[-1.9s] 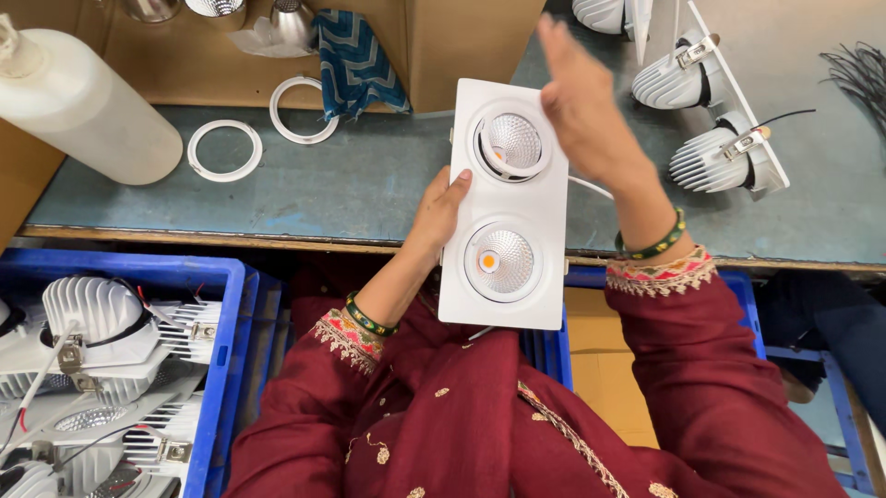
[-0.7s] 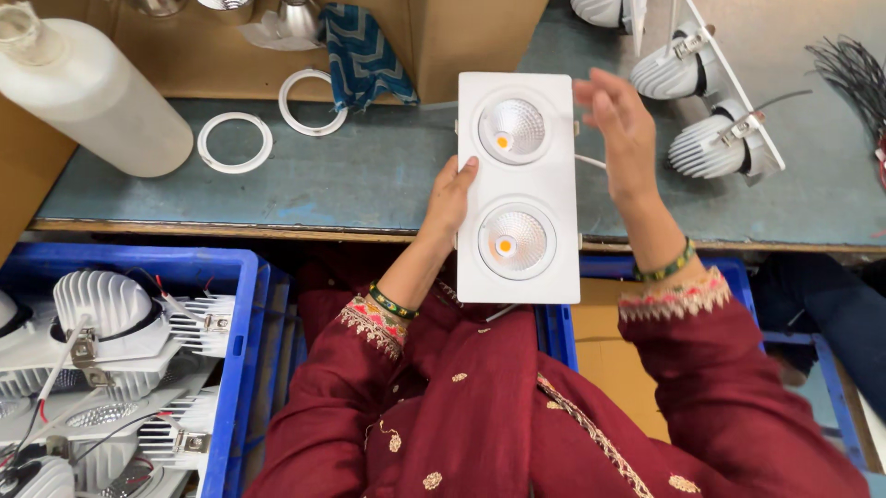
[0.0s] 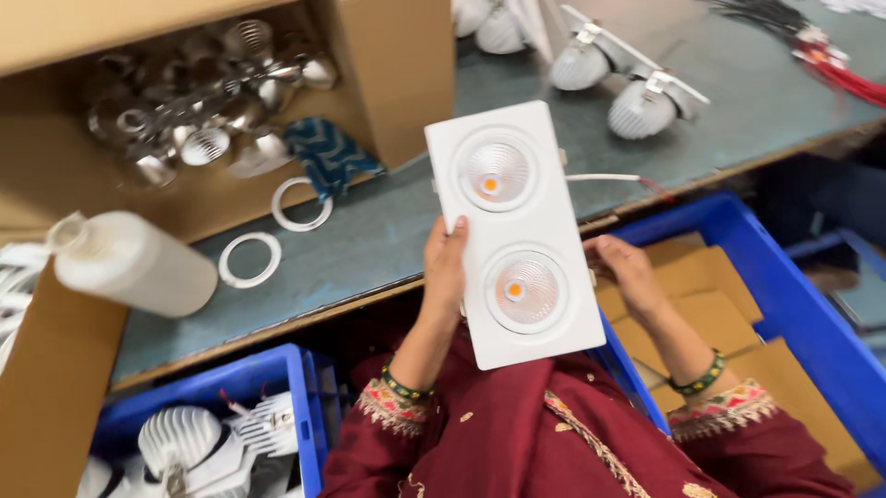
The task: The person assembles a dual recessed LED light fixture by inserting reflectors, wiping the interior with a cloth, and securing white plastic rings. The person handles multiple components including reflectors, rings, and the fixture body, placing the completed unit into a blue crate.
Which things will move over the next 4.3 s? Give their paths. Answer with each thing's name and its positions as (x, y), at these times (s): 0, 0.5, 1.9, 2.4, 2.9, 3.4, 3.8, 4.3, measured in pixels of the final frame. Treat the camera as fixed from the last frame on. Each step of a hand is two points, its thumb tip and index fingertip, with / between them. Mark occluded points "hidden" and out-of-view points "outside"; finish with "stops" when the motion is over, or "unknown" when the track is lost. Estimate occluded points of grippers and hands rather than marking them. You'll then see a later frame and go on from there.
white dual LED fixture with reflectors: (514, 235) (534, 190) (737, 354) (856, 466) (792, 464) (789, 473) stops
left hand: (464, 218)/(474, 215) (478, 186)/(491, 172) (580, 316)/(584, 318) (567, 319)/(574, 320) (550, 322)/(556, 322) (550, 319)/(558, 317) (544, 314)/(553, 314) (524, 327)/(532, 327)
right hand: (600, 236)/(576, 248) (628, 274)/(616, 284) (757, 367)/(751, 372) (859, 474)/outside (783, 449)/(801, 487) (770, 465)/outside (776, 464)/outside (790, 448)/(801, 475)

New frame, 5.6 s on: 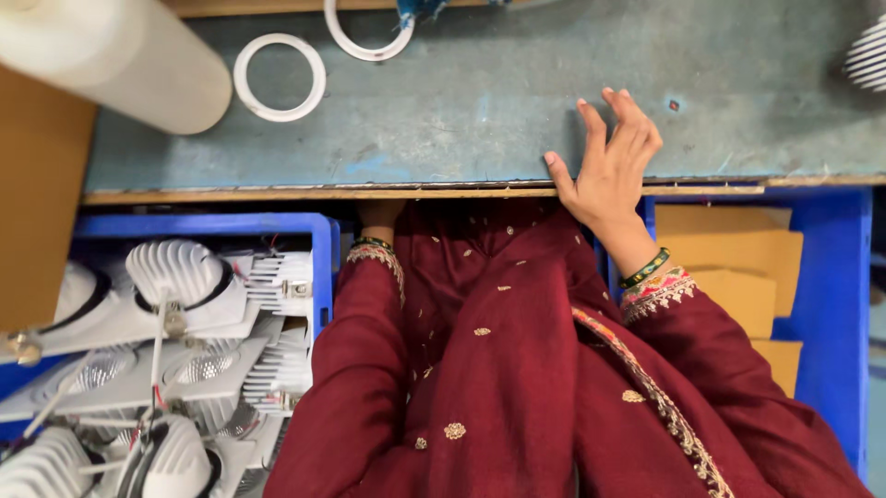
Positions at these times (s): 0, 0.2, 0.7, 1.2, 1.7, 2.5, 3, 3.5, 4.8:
white dual LED fixture without reflectors: (868, 55) (868, 55) (868, 55) (868, 55) (868, 55) outside (830, 35) (794, 35) (750, 16)
blue zigzag-patterned cloth: (422, 8) (422, 8) (422, 8) (422, 8) (422, 8) (422, 8) (422, 8) (422, 8) (398, 139)
left hand: (410, 176)/(393, 154) (412, 162)/(400, 146) (420, 210)/(417, 205) (454, 239)/(438, 215) (421, 174)/(412, 157) (400, 218)/(372, 201) (520, 248)/(504, 207) (538, 276)/(539, 234) (314, 141)/(316, 128)
right hand: (549, 152)/(585, 104) (546, 155)/(584, 110) (557, 149)/(593, 108) (585, 147)/(615, 114) (859, 144)/(834, 136) outside (777, 108)/(803, 52) outside outside

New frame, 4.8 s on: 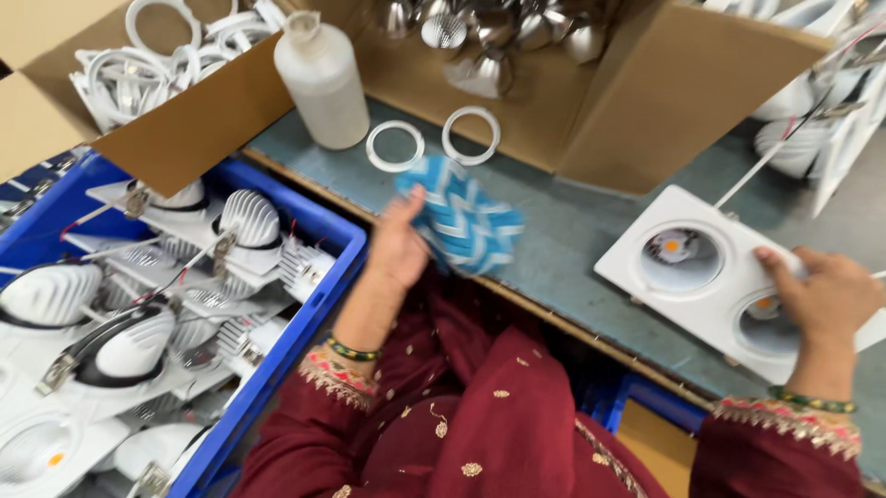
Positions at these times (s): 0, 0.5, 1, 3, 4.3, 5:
white dual LED fixture without reflectors: (734, 288) (726, 291) (721, 303) (725, 287) (737, 291) (588, 264)
blue zigzag-patterned cloth: (461, 217) (403, 172) (348, 128) hidden (339, 102) (531, 240)
right hand: (764, 261)/(793, 270) (767, 270)/(778, 284) (735, 243)/(736, 253) (774, 272)/(786, 287) (765, 265)/(791, 272) (601, 241)/(627, 246)

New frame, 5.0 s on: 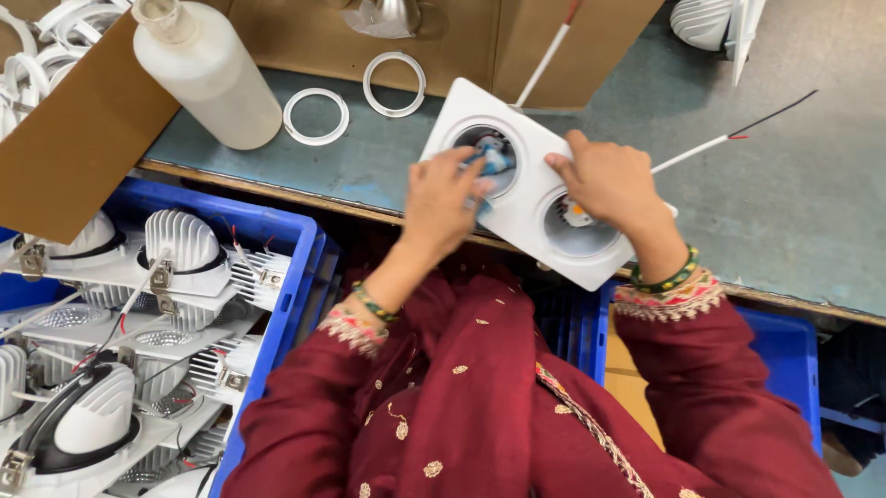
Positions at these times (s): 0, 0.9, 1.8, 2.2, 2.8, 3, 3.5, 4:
white dual LED fixture without reflectors: (543, 184) (526, 180) stops
blue zigzag-patterned cloth: (479, 173) (466, 181) (449, 183) (446, 185) (451, 196) (451, 214) (452, 209) (459, 206)
left hand: (478, 187)/(473, 159) (514, 202)/(471, 168) (520, 200)/(475, 170) (516, 199)/(474, 172) (514, 202)/(478, 171) (493, 211)/(463, 166) (506, 203)/(466, 157) (507, 197)/(474, 168)
right hand: (551, 158)/(577, 156) (535, 159)/(567, 159) (531, 159)/(565, 161) stops

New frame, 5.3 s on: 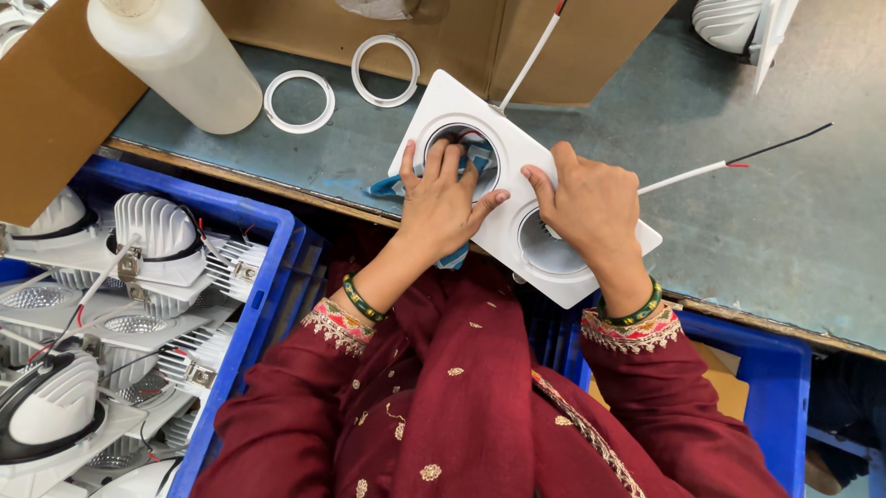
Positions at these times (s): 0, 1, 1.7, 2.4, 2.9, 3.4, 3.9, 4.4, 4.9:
white dual LED fixture without reflectors: (519, 188) (518, 187) (518, 187) (514, 186) (516, 186) (516, 186) (522, 149) (515, 149) (512, 145)
blue zigzag-patterned cloth: (446, 214) (449, 215) (448, 215) (445, 215) (445, 216) (422, 230) (438, 275) (509, 251) (515, 251)
left hand: (505, 197)/(471, 170) (505, 201)/(464, 175) (502, 196)/(469, 179) (498, 201)/(465, 183) (500, 200)/(466, 178) (427, 206)/(430, 194) (427, 219)/(437, 220) (557, 257)/(546, 223) (586, 251)/(546, 192)
right hand: (523, 169)/(563, 174) (523, 169)/(561, 174) (522, 169)/(561, 175) (521, 172)/(560, 176) (521, 172)/(559, 176) (525, 167)/(562, 173) (537, 119)/(561, 116) (595, 161)/(602, 137) (594, 157)/(599, 137)

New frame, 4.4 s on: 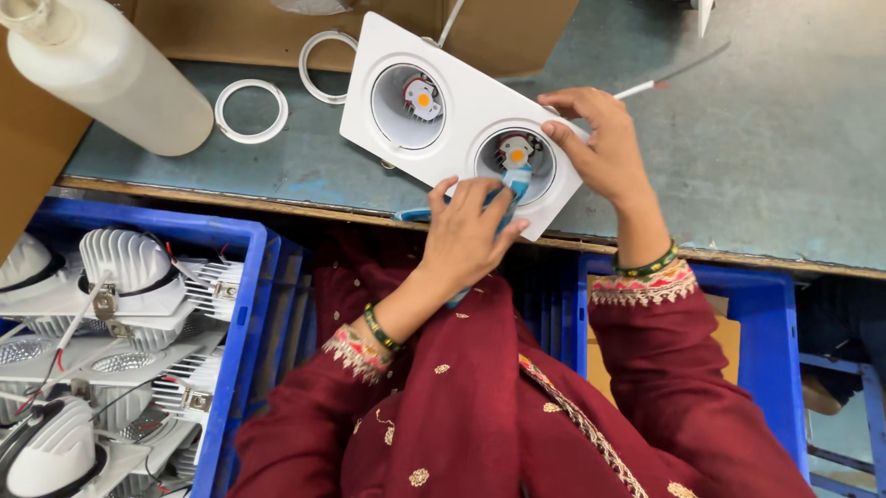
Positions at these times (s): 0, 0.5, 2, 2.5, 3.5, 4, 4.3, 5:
blue zigzag-patterned cloth: (473, 228) (482, 229) (480, 229) (483, 227) (465, 226) (468, 225) (480, 225) (495, 214)
left hand: (520, 227)/(506, 196) (550, 217)/(505, 165) (543, 224)/(497, 168) (554, 211)/(507, 183) (530, 230)/(494, 177) (545, 221)/(495, 172) (556, 213)/(504, 182) (521, 181)/(513, 184)

